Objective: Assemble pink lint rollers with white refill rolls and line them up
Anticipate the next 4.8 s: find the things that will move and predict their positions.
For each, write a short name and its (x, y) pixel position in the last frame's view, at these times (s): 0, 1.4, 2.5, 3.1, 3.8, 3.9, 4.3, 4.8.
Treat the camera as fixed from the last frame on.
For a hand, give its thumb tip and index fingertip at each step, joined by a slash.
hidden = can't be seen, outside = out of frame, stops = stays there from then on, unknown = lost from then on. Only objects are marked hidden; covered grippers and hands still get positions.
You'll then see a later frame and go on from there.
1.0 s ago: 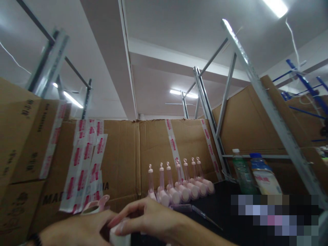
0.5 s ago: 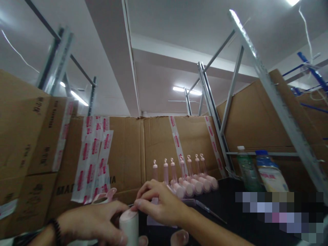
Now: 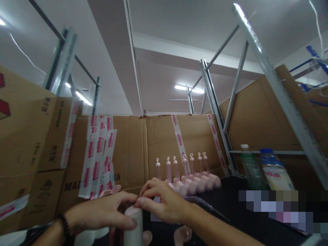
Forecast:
white refill roll: (133, 228) (133, 178) (134, 179) (134, 176) (134, 175) (135, 177) (138, 202) (140, 203)
pink round end cap: (147, 237) (149, 197) (145, 187) (147, 179) (146, 179) (146, 181) (136, 225) (137, 225)
left hand: (135, 228)/(142, 214) (130, 168)/(130, 164) (126, 172)/(132, 168) (126, 171)/(131, 165) (127, 172)/(131, 165) (128, 171)/(133, 165) (139, 178)/(144, 170) (140, 180)/(144, 174)
right hand: (138, 204)/(137, 213) (151, 199)/(151, 194) (140, 195)/(149, 185) (143, 189)/(146, 176) (144, 189)/(147, 172) (142, 191)/(146, 176) outside/(141, 168) (128, 244)/(138, 169)

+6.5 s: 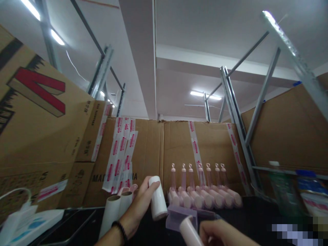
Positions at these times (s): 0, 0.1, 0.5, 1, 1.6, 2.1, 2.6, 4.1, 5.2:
white refill roll: (158, 200) (158, 199) (153, 194) (159, 198) (163, 201) (166, 200) (166, 203) (172, 195) (172, 199)
pink round end cap: (160, 217) (161, 216) (157, 210) (164, 214) hidden hidden hidden hidden hidden
pink roller frame: (194, 218) (193, 214) (171, 185) (170, 194) (173, 203) (178, 200) (176, 202) (182, 198) (182, 201)
left hand: (159, 182)/(160, 183) (158, 181)/(159, 183) (154, 178)/(153, 179) (161, 180)/(160, 178) (167, 184)/(167, 181) (177, 182)/(171, 181) (175, 186)/(173, 186) (164, 184)/(160, 185) (178, 200)/(174, 188)

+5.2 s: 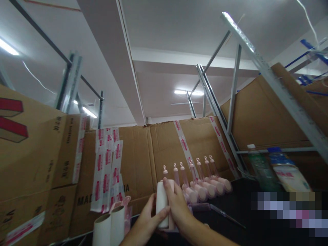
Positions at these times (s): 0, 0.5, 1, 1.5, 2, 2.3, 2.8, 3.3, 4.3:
white refill roll: (162, 205) (164, 209) (155, 213) (146, 217) (155, 229) (155, 228) (155, 226) (152, 224) (148, 218)
pink roller frame: (171, 205) (172, 207) (164, 211) (155, 215) (165, 224) (164, 223) (164, 221) (162, 219) (158, 213)
translucent pink handle tube: (201, 207) (201, 207) (201, 207) (197, 204) (193, 201) (180, 202) (175, 208) (174, 207) (166, 204)
right hand: (164, 179)/(162, 188) (168, 178)/(165, 189) (168, 173)/(166, 181) (200, 205)/(196, 201) (200, 204)/(201, 200) (189, 206)/(188, 199) (184, 214)/(183, 205) (181, 213)/(179, 204) (173, 204)/(170, 201)

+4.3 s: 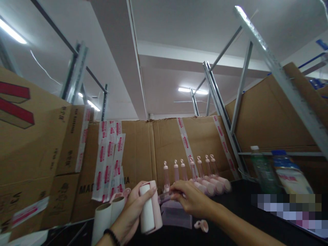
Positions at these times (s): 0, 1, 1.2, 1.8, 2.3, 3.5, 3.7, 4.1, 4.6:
white refill roll: (147, 209) (148, 208) (152, 206) hidden hidden (122, 216) (122, 217) (118, 228) (118, 231)
pink roller frame: (157, 206) (158, 205) (161, 200) (154, 227) (144, 232) (131, 204) (133, 203) (130, 208) (132, 213)
translucent pink handle tube: (166, 197) (168, 198) (170, 190) (159, 184) (149, 188) (154, 203) (156, 207) (155, 207) hidden
pink heart-loop cap: (202, 226) (202, 226) (202, 226) (202, 226) (201, 223) (164, 200) (165, 202) (164, 203) (166, 205)
left hand: (156, 188)/(153, 185) (158, 185)/(155, 184) (158, 184)/(158, 182) (165, 191)/(164, 194) (160, 185)/(153, 193) (159, 204)/(162, 212) (159, 208)/(162, 216) (159, 206)/(160, 214) (160, 212)/(161, 215)
right hand: (173, 198)/(169, 196) (172, 195)/(172, 194) (174, 183)/(178, 180) (178, 182)/(185, 185) (184, 207)/(188, 204) (164, 194)/(170, 210) (164, 195)/(171, 211) (164, 195)/(167, 211) (168, 202)/(163, 202)

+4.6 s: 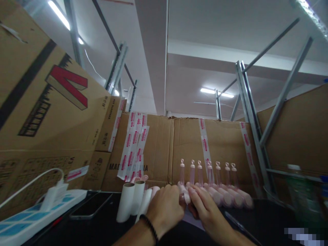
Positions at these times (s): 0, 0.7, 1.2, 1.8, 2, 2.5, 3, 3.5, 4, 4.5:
white refill roll: (144, 205) (142, 206) (150, 198) (168, 199) (170, 198) (173, 200) (176, 204) (178, 206) (179, 209) (178, 211)
pink roller frame: (155, 193) (152, 193) (157, 188) (170, 188) (170, 187) (173, 188) (176, 193) (177, 194) (178, 197) (177, 198)
translucent pink handle tube: hidden hidden (182, 188) (165, 172) (164, 170) (167, 171) (173, 176) (174, 176) (176, 179) (175, 181)
pink heart-loop cap: (187, 196) (184, 194) (189, 186) (165, 154) (164, 152) (167, 153) (173, 156) (175, 156) (176, 158) (176, 160)
translucent roller cover: (193, 219) (193, 219) (193, 219) (192, 209) (192, 208) (182, 221) (182, 224) (179, 222) (176, 222) (174, 221)
left hand: (180, 200)/(180, 204) (178, 196)/(178, 202) (184, 192)/(185, 195) (171, 164)/(168, 168) (170, 163)/(168, 167) (174, 164)/(172, 166) (180, 170)/(177, 168) (182, 170)/(179, 168) (184, 173)/(181, 170) (182, 174)/(179, 174)
right hand: (191, 193)/(184, 193) (189, 186)/(187, 200) (193, 175)/(193, 190) (195, 201)/(193, 201) (195, 200)/(194, 203) (187, 194)/(185, 206) (192, 226)/(183, 186) outside/(180, 198) outside/(178, 199) (191, 245)/(179, 192)

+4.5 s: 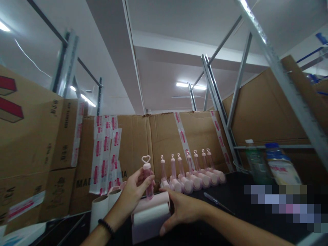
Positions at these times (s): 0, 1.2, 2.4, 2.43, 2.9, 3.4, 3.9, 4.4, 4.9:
white refill roll: (151, 215) (148, 221) hidden hidden (152, 196) (153, 193) (153, 193) hidden hidden
pink roller frame: (151, 202) (149, 209) (152, 188) (153, 188) (153, 187) (154, 190) stops
translucent pink handle tube: (149, 184) (148, 190) (152, 175) stops
pink heart-loop cap: (147, 162) (146, 170) (152, 163) stops
translucent roller cover: (151, 226) (149, 224) (151, 200) (152, 200) (152, 198) stops
pink lint roller parts kit: (121, 187) (121, 187) (121, 187) (121, 187) (121, 187) (121, 187) (117, 198) (121, 217) (156, 232)
white refill roll: (114, 200) (114, 200) (114, 200) (114, 200) (114, 200) (114, 200) (114, 200) (87, 232) outside
left hand: (154, 176)/(153, 176) (154, 185)/(155, 182) (120, 171)/(124, 166) (119, 170)/(123, 166) (102, 172)/(106, 177) (103, 173)/(107, 178) (118, 178)/(117, 183) (123, 197)/(119, 199) (120, 209)/(120, 200)
right hand: (167, 244)/(156, 193) (158, 210)/(159, 204) (154, 201)/(148, 200) (154, 201)/(148, 200) (152, 202)/(148, 198) (124, 206)/(118, 204) (125, 208)/(122, 200) (147, 208)/(144, 210) (184, 215)/(187, 219)

